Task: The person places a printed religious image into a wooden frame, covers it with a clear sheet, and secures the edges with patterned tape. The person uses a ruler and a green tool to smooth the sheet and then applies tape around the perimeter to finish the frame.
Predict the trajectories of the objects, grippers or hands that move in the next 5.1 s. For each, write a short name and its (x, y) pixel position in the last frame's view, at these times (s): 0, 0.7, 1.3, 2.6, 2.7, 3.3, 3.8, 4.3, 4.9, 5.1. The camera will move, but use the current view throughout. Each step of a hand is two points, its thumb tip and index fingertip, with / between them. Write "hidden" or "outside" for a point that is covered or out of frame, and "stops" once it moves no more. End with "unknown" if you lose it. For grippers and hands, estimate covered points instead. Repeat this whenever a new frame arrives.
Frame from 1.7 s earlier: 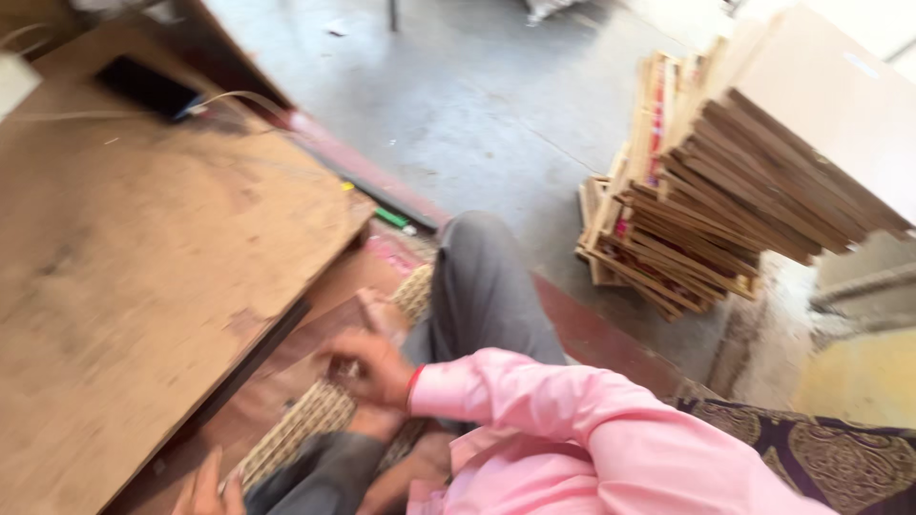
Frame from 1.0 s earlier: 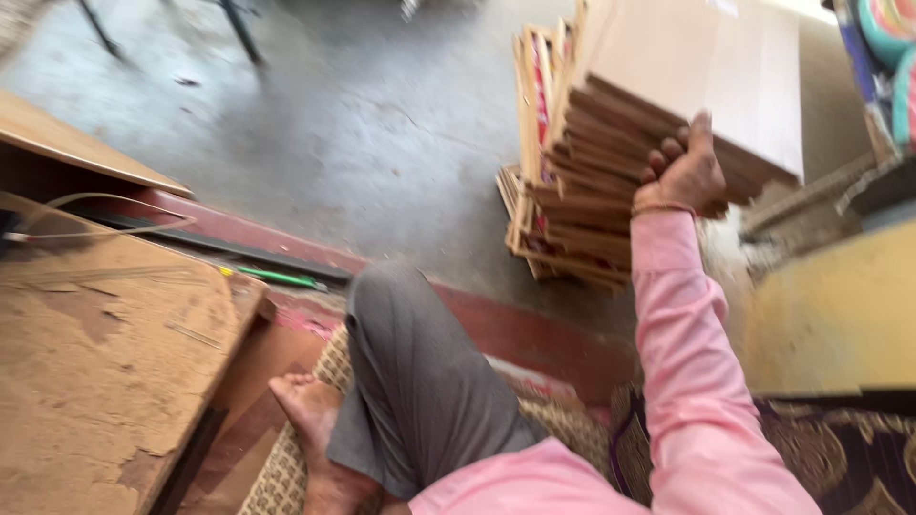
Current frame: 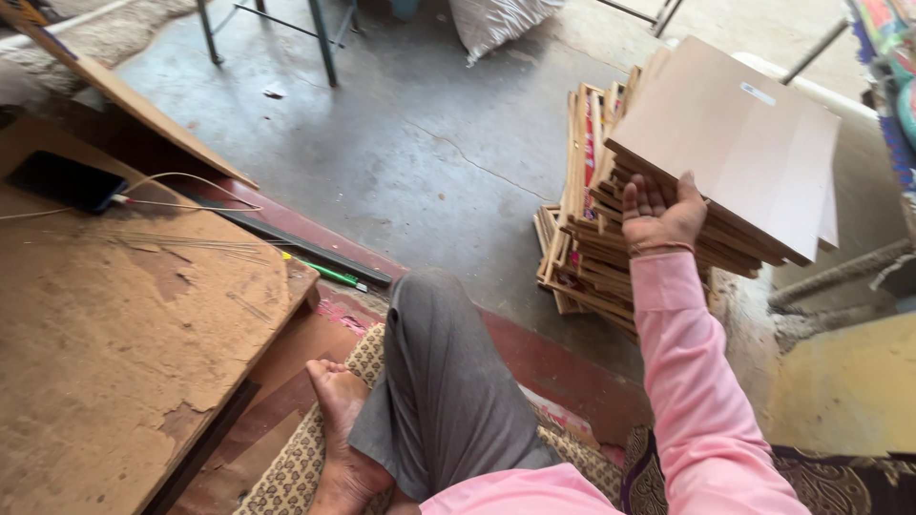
wooden frame with religious picture: (726, 146) (802, 146) (244, 294) (116, 414) (123, 410) (85, 454) stops
left hand: (321, 357)/(386, 363) (308, 369)/(393, 367) outside outside outside outside outside outside outside outside
right hand: (696, 176)/(668, 177) (767, 117)/(756, 123) (349, 261)/(329, 249) (294, 332)/(285, 321) (297, 329)/(287, 318) (310, 356)/(298, 355) (303, 379)/(294, 375) (303, 378)/(296, 373) (303, 393)/(294, 386) (301, 402)/(296, 394)

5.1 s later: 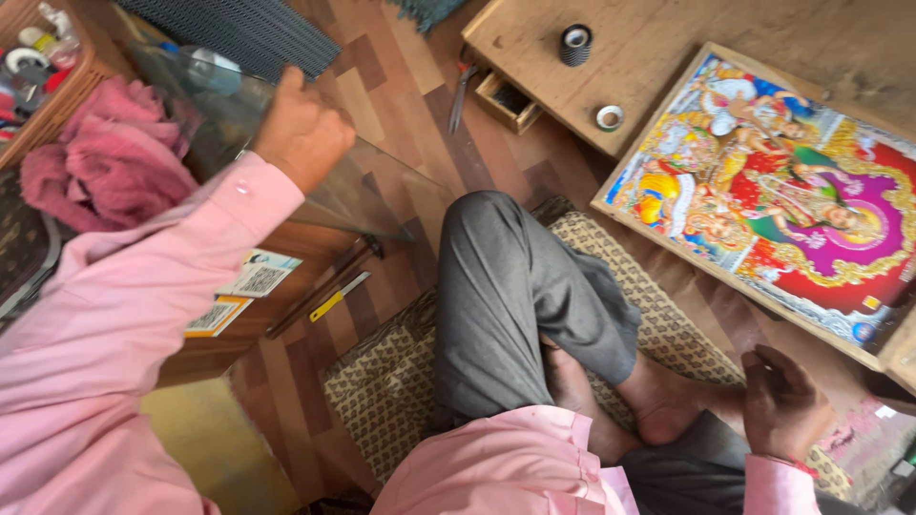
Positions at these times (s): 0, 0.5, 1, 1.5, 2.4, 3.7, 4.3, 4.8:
wooden frame with religious picture: (773, 197) (773, 197) (773, 197) (773, 197) (790, 192) (811, 183) (800, 182) (806, 188)
clear glass sheet: (293, 143) (269, 83) (781, 74) (840, 132) (796, 187) (831, 180) (812, 177) (812, 183)
small tape roll with white core: (610, 117) (610, 117) (610, 117) (610, 117) (610, 117) (610, 117) (610, 117) (641, 114)
left hand: (328, 125)/(321, 130) (352, 59)/(354, 50) (674, 43)/outside (772, 26)/outside (638, 219)/(647, 164) (655, 201)/(666, 157) (643, 201)/(657, 157) (645, 131)/(652, 118)
right hand: (751, 360)/(760, 356) (729, 343)/(739, 332) (905, 267)/(909, 227) outside (906, 304)/outside (857, 334)/(893, 330) (910, 351)/outside (831, 331)/(882, 330)

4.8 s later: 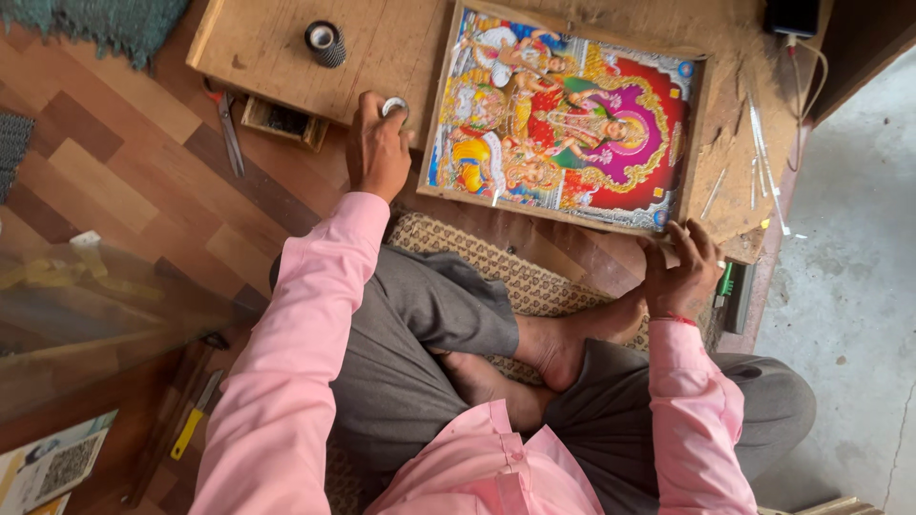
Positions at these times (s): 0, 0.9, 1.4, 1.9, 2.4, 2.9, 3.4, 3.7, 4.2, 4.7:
wooden frame with religious picture: (565, 122) (549, 119) (529, 133) (524, 124) (533, 122) (526, 103) (511, 105) (508, 106) (512, 107) (515, 99)
clear glass sheet: (565, 122) (544, 119) (526, 135) (521, 125) (531, 121) (523, 102) (508, 104) (505, 105) (510, 107) (514, 98)
long dark ruler: (743, 298) (743, 298) (743, 298) (743, 298) (743, 298) (743, 298) (743, 298) (743, 298) (777, 237) (837, 309)
small tape roll with white core: (394, 107) (337, 74) stops
left hand: (403, 133)/(402, 117) (449, 92)/(422, 75) (494, 19)/outside (440, 131)/(417, 105) (451, 138)/(449, 136) (457, 130)/(435, 102) (458, 128)/(442, 101) (453, 130)/(435, 102) (447, 126)/(424, 95) (452, 127)/(426, 96)
right hand: (639, 236)/(671, 219) (636, 259)/(642, 248) (486, 327)/(486, 293) (639, 253)/(688, 213) (620, 265)/(648, 229) (601, 264)/(615, 244) (656, 263)/(680, 240) (767, 306)/(781, 306) (747, 324)/(752, 322) (893, 460)/(874, 446)

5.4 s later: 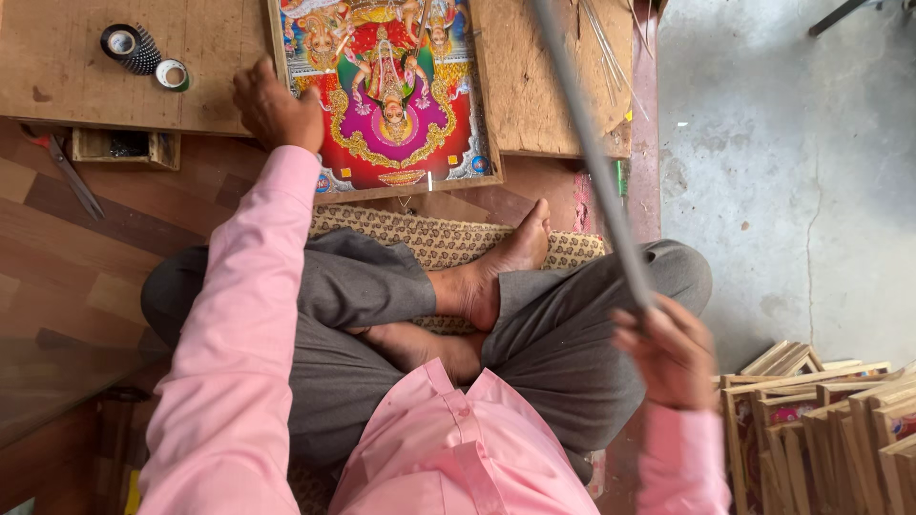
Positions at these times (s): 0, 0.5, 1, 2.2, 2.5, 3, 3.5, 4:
long dark ruler: (590, 150) (490, 97) (504, 88) (500, 116) (505, 110) (499, 105) (502, 116) (494, 104)
green glass cutter: (620, 179) (620, 179) (620, 179) (620, 179) (620, 179) (648, 178) (610, 160) (529, 181)
left hand: (314, 92)/(275, 64) (486, 100)/(457, 5) (477, 116)/(475, 17) (481, 116)/(479, 13) (484, 114)/(484, 11) (483, 121)/(480, 18) (484, 116)/(482, 9) (485, 113)/(482, 8)
right hand: (659, 319)/(643, 296) (512, 258)/(502, 243) (507, 251)/(496, 238) (536, 231)/(538, 218) (654, 170)/(661, 172) (645, 181)/(650, 187) (589, 158)/(586, 157) (521, 177)/(519, 152)

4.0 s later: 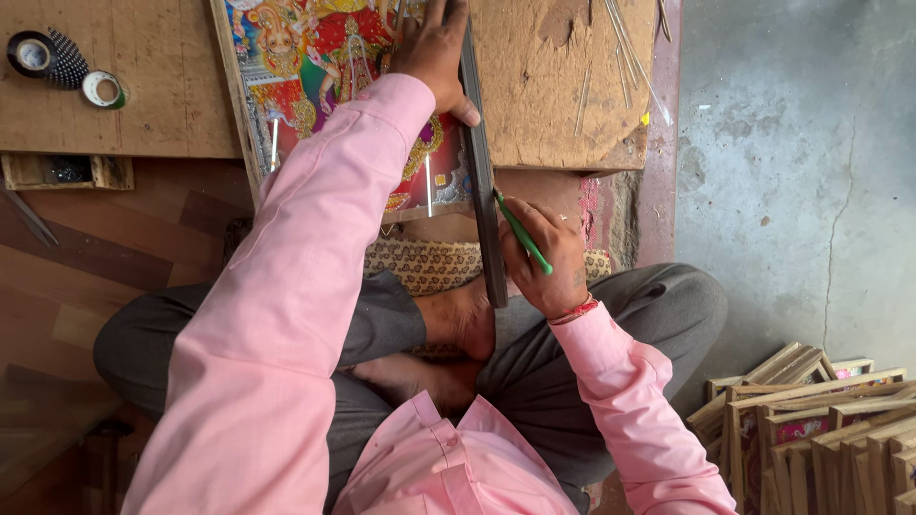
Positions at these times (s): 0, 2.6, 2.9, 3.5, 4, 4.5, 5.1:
long dark ruler: (478, 143) (481, 128) (484, 132) (452, 142) (430, 145) stops
green glass cutter: (522, 233) hidden (536, 200) (564, 196) (540, 176) (540, 180) (646, 111)
thin glass strip: hidden hidden hidden hidden (485, 77) (492, 94) (593, 66)
left hand: (471, 124)/outside (482, 131)/(467, 3) (481, 122)/outside (452, 142)/(456, 67) (331, 243)/(269, 180) (331, 241)/(272, 185) (331, 242)/(272, 187)

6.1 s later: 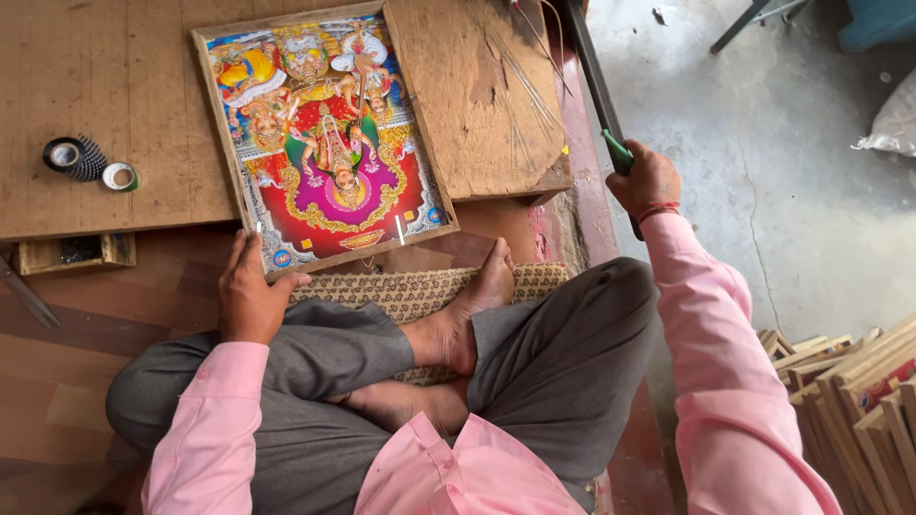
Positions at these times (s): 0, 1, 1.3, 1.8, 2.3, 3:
wooden frame with religious picture: (323, 133) (328, 133) (335, 131) (332, 136) (343, 110) (366, 136)
clear glass sheet: (323, 133) (328, 133) (335, 131) (332, 136) (343, 110) (363, 134)
long dark ruler: (601, 100) (593, 203) (592, 226) (592, 226) (592, 226) hidden
green glass cutter: (617, 147) (523, 236) (538, 235) (564, 234) (564, 234) hidden
left hand: (306, 276)/(254, 234) (290, 255)/(237, 225) (319, 271)/(248, 228) (328, 271)/(259, 228) (249, 112)/(206, 12) (246, 115)/(234, 30)
right hand: (616, 173)/(621, 145) (531, 243)/(528, 242) (492, 236)/(496, 217) (450, 226)/(452, 202) (306, 210)/(307, 126) (315, 57)/outside

